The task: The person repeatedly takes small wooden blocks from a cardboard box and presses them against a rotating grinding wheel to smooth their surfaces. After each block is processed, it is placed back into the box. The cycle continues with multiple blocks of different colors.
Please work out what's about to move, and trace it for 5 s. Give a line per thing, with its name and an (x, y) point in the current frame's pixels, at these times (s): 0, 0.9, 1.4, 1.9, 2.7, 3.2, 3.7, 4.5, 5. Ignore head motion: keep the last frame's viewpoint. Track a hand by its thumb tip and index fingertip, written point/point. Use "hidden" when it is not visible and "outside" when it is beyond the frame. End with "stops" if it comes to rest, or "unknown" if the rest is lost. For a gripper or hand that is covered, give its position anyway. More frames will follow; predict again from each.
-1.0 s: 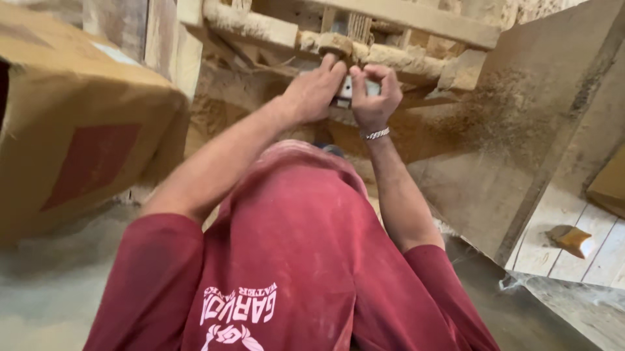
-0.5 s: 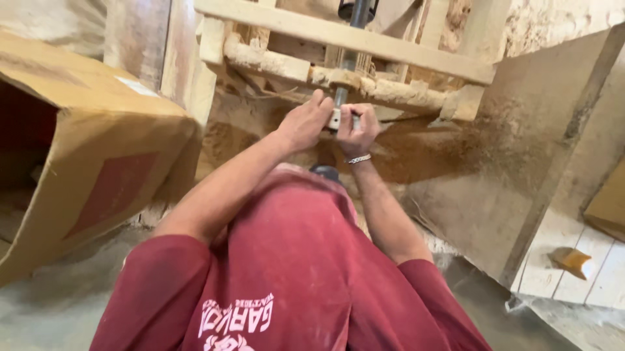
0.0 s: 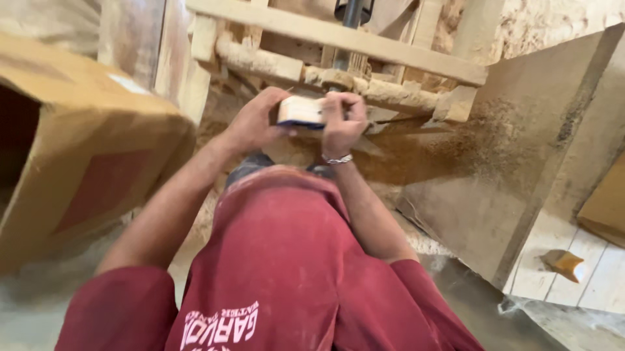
wooden block with blue face: (305, 111) (306, 115) (325, 107) (338, 121) (319, 112) (328, 118) (287, 111) hidden hidden
left hand: (294, 130)/(291, 101) (299, 118)/(297, 107) (309, 126)/(302, 101) (322, 122)/(325, 109) (307, 123)/(304, 104) (317, 122)/(320, 111) (280, 110)/(280, 101) (356, 157)/(356, 139) (311, 123)/(321, 122)
right hand: (331, 92)/(333, 95) (308, 97)/(313, 104) (369, 81)/(358, 88) (343, 100)/(352, 104) (331, 94)/(337, 94) (323, 106)/(329, 110) (288, 86)/(288, 95) outside (543, 122)/(533, 120)

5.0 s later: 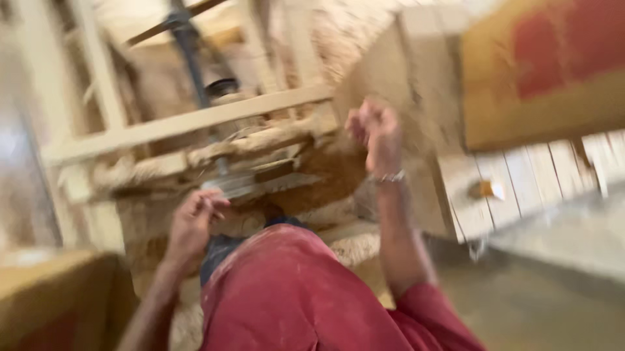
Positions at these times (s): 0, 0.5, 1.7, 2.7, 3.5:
wooden block with red face and two cutouts: hidden outside outside (154, 193) (70, 225)
right hand: (369, 104)/(366, 105) (280, 122)/(278, 129) (225, 165)/(227, 164) (183, 203)/(183, 153) (110, 234)/(114, 180)

